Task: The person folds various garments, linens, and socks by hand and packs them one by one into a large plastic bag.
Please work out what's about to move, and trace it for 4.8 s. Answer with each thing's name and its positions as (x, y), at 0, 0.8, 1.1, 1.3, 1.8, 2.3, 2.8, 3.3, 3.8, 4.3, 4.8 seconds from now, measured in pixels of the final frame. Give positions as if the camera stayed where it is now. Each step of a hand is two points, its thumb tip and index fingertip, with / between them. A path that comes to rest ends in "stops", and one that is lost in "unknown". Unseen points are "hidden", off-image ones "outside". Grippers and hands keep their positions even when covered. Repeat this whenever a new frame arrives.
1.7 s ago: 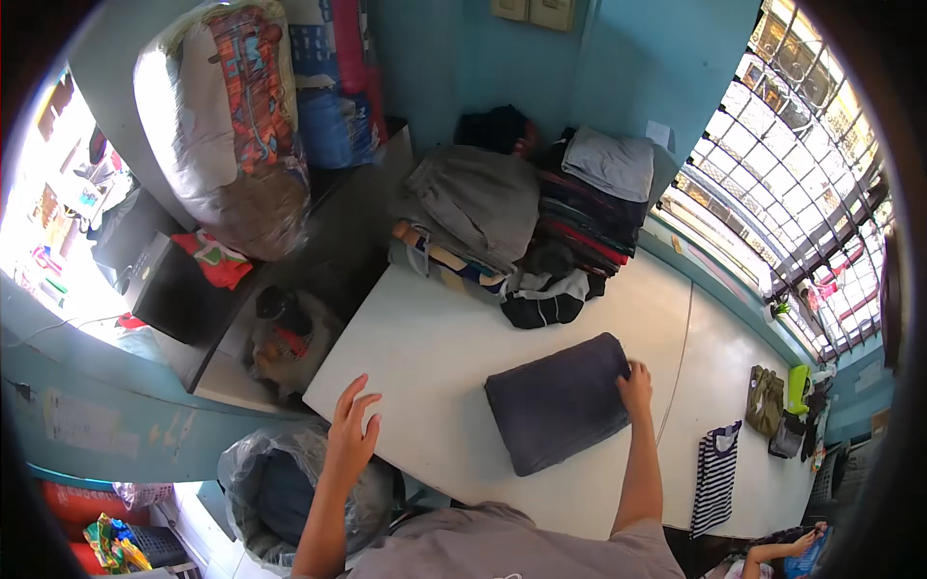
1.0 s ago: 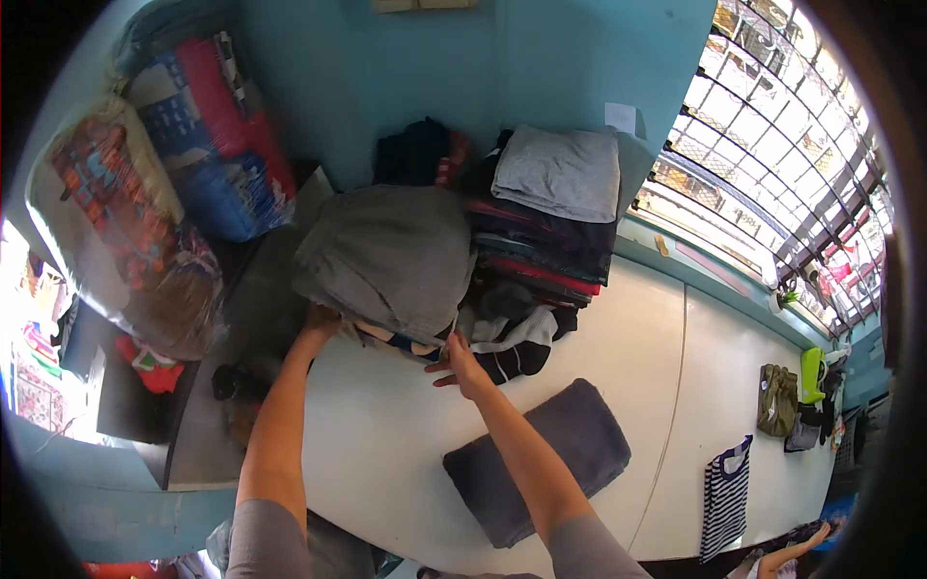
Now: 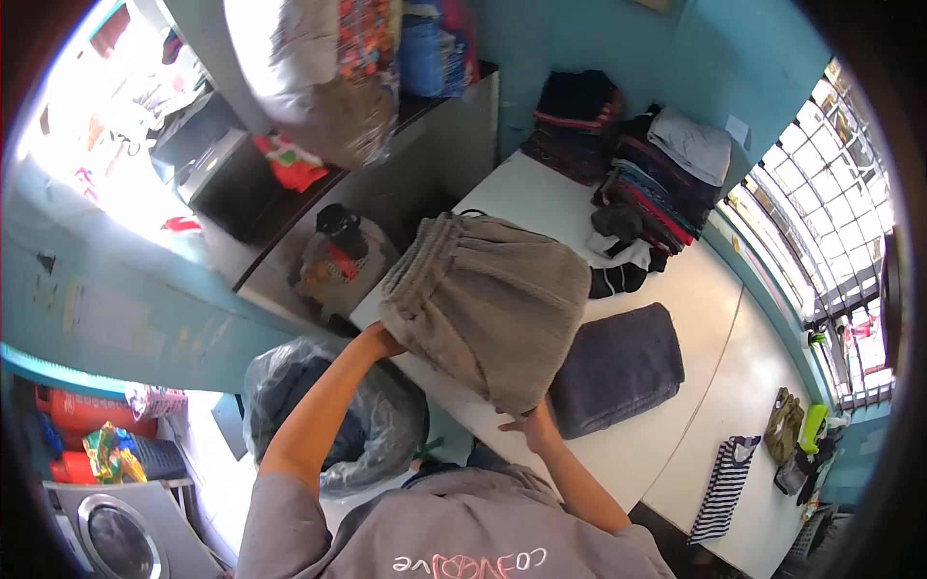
gray pants with black stripes: (490, 307) (484, 308) (484, 308) (484, 308) (492, 306) (509, 300) (503, 295) (491, 304) (522, 306) (598, 313) (500, 324)
navy and orange patterned cloth: (503, 303) (464, 371) stops
left hand: (415, 344)/(422, 328) (238, 426)/(242, 418) (227, 443)/(220, 434) (232, 409)/(227, 392) (393, 245)/(414, 262) (433, 281)/(431, 270) (429, 312)/(424, 288) (418, 250)/(434, 266) (446, 240)/(455, 247) (423, 248)/(414, 217) (342, 260)/(333, 231)
right hand: (528, 384)/(520, 377) (442, 423)/(440, 422) (443, 405)/(437, 400) (571, 356)/(586, 340) (576, 330)/(572, 320) (581, 306)/(593, 285) (418, 298)/(467, 235) (466, 296)/(483, 249) (609, 286)/(580, 266) (731, 345)/(719, 323) (685, 336)/(672, 328)

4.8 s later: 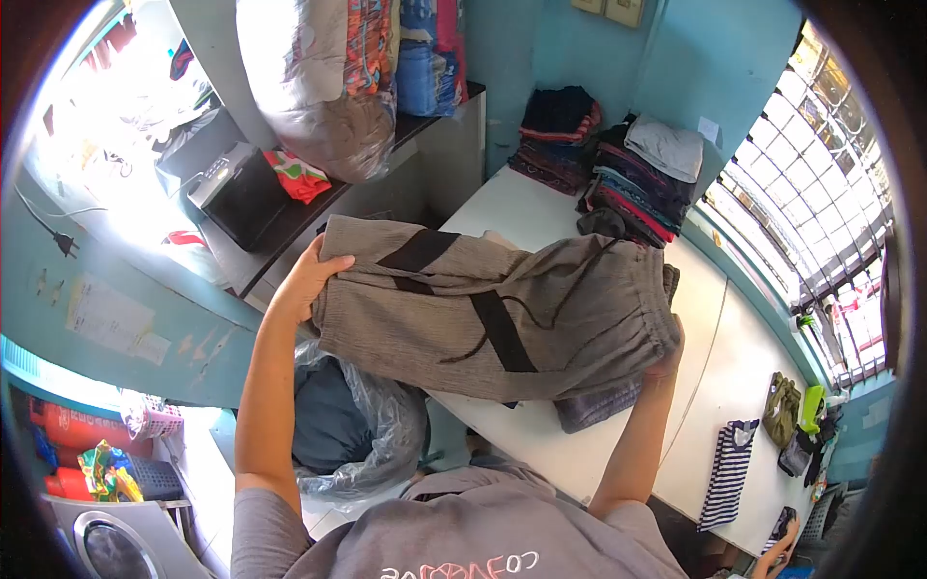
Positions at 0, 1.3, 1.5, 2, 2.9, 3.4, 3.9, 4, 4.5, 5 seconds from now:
gray pants with black stripes: (500, 311) (509, 316) (510, 317) (493, 299) (305, 432) (324, 425) (294, 437) (300, 435) (334, 416) (328, 423)
large clear plastic bag: (340, 423) (340, 423) (340, 423) (340, 423) (320, 429) (316, 434) (293, 435) (293, 435) (314, 419) (327, 420)
left hand: (354, 256)/(343, 233) (518, 319)/(520, 279) (519, 321)/(518, 280) (365, 369)/(341, 334) (333, 499)/(331, 494) (332, 508)/(331, 504) (327, 486)/(312, 448) (333, 458)/(313, 418) (384, 426)/(386, 394) (364, 394)/(350, 374)
right hand: (671, 316)/(658, 310) (562, 297)/(576, 292) (549, 300)/(568, 294) (524, 286)/(540, 237) (335, 463)/(303, 461) (341, 479)/(325, 478) (315, 397)/(298, 376) (342, 386)/(344, 350) (376, 363)/(363, 335) (381, 361)/(372, 336)

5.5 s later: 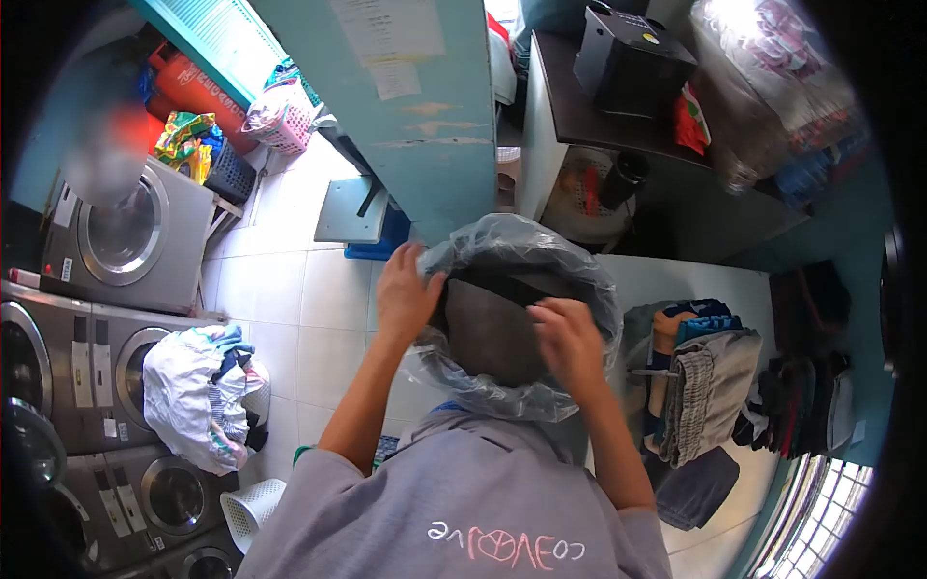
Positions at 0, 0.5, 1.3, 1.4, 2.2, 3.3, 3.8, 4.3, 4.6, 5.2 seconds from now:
gray pants with black stripes: (504, 326) (528, 323) (524, 323) (524, 323) (524, 323) hidden hidden hidden hidden hidden
folded beige shorts: (710, 391) (710, 391) (710, 391) (720, 391) (725, 403) (530, 315) (510, 314) (517, 325) (513, 323) (501, 326)
left hand: (442, 275)/(423, 248) (434, 300)/(429, 296) (677, 367)/(674, 335) (693, 374)/(688, 340) (667, 441)/(661, 398) (582, 358)/(593, 294) (555, 370)/(576, 317) (569, 329)/(584, 284) (565, 331)/(585, 291) (424, 301)/(397, 285)
right hand: (540, 333)/(540, 304) (489, 360)/(464, 312) (732, 445)/(741, 443) (729, 441)/(735, 439) (781, 421)/(789, 413) (593, 344)/(629, 322) (603, 356)/(618, 321) (606, 318)/(633, 279) (596, 284)/(605, 250) (477, 350)/(486, 293)

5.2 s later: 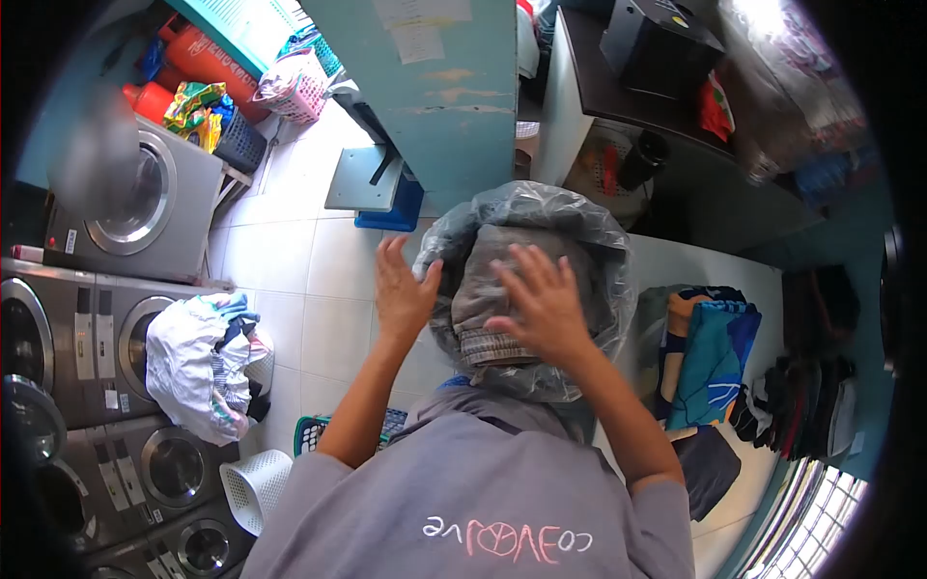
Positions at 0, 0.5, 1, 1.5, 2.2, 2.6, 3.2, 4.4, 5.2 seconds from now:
folded beige shorts: (521, 294) (536, 292) (520, 291) (534, 295) (541, 285) (537, 292) (535, 297) hidden hidden
teal and blue patterned cloth: (716, 359) (716, 359) (716, 359) (716, 359) (716, 356) (705, 360) (774, 321) (507, 285) (502, 287)
navy and orange patterned cloth: (674, 347) (674, 347) (674, 347) (674, 347) (674, 347) (674, 347) (674, 347) (711, 363) (717, 364)
left hand: (441, 266)/(413, 248) (445, 322)/(435, 328) (455, 242)/(429, 223) (474, 219)/(462, 226) (573, 330)/(584, 287) (574, 329)/(587, 290) (481, 256)/(483, 226) (578, 343)/(601, 296) (560, 316)/(574, 289)
right hand: (495, 317)/(507, 258) (472, 339)/(469, 294) (493, 268)/(494, 240) (488, 292)/(490, 256) (695, 359)/(734, 346) (671, 337)/(715, 320) (819, 361)/(803, 332) (672, 338)/(701, 317) (727, 348)/(743, 329)

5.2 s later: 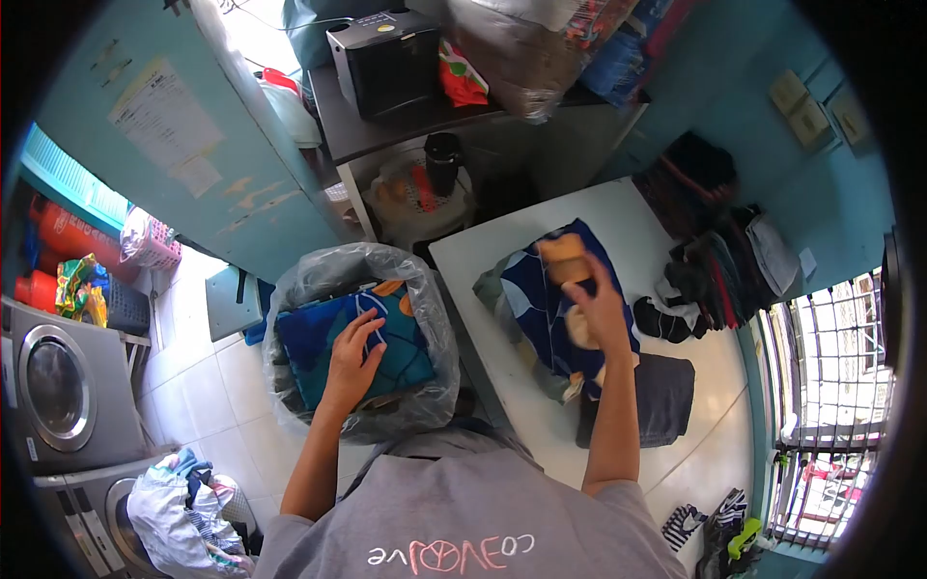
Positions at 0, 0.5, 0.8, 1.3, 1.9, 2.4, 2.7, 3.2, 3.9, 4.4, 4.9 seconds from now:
navy and orange patterned cloth: (565, 307) (567, 313) (568, 306) (375, 323) (307, 353) (354, 337) (351, 342) (340, 341) (347, 350) (344, 344) (319, 341)
large clear plastic bag: (362, 343) (362, 343) (372, 340) (367, 347) (371, 349) (369, 339) (362, 337) (353, 343) (354, 344) (356, 346) (326, 349)
left hand: (385, 350)/(382, 322) (343, 348)/(334, 322) (279, 349)/(260, 332) (287, 350)/(270, 339) (285, 346)/(272, 337) (278, 326)/(274, 333) (283, 335)/(269, 328) (419, 332)/(385, 277) (422, 341)/(410, 302) (398, 394)/(423, 385) (361, 366)/(364, 348)
right hand: (569, 286)/(580, 257) (589, 274)/(597, 260) (585, 273)/(591, 248) (472, 305)/(439, 180) (283, 356)/(253, 312) (309, 372)/(297, 337) (301, 363)/(289, 342) (405, 288)/(419, 283) (416, 307)/(435, 299) (441, 349)/(453, 358) (391, 338)/(395, 301)

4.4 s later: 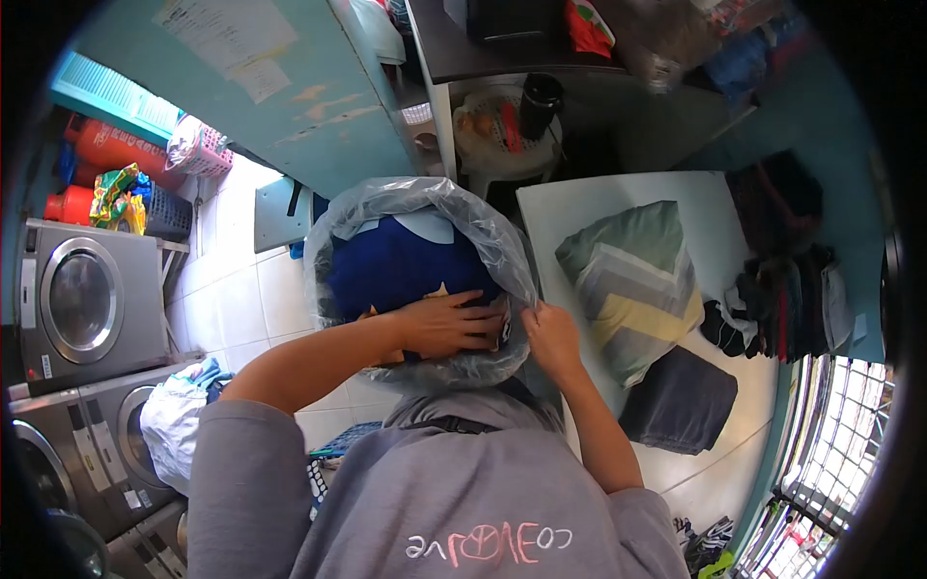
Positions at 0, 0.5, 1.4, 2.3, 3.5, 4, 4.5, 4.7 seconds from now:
navy and orange patterned cloth: (413, 282) (391, 280) (429, 289) (449, 294) (431, 294) stops
large clear plastic bag: (423, 285) (398, 290) (418, 294) (442, 284) (437, 290) stops
left hand: (462, 347)/(492, 343) (437, 316)/(445, 298) (372, 354)/(363, 359) (368, 225)/(360, 232) (523, 288)/(528, 250) (558, 315)/(574, 287) (362, 284)/(344, 258) (300, 284)/(318, 280)
right hand: (522, 310)/(530, 321) (486, 296)/(500, 255) (396, 360)/(383, 349) (398, 296)/(386, 261) (677, 346)/(691, 353) (663, 330)/(661, 339) (673, 315)/(694, 311) (612, 262)/(601, 251)

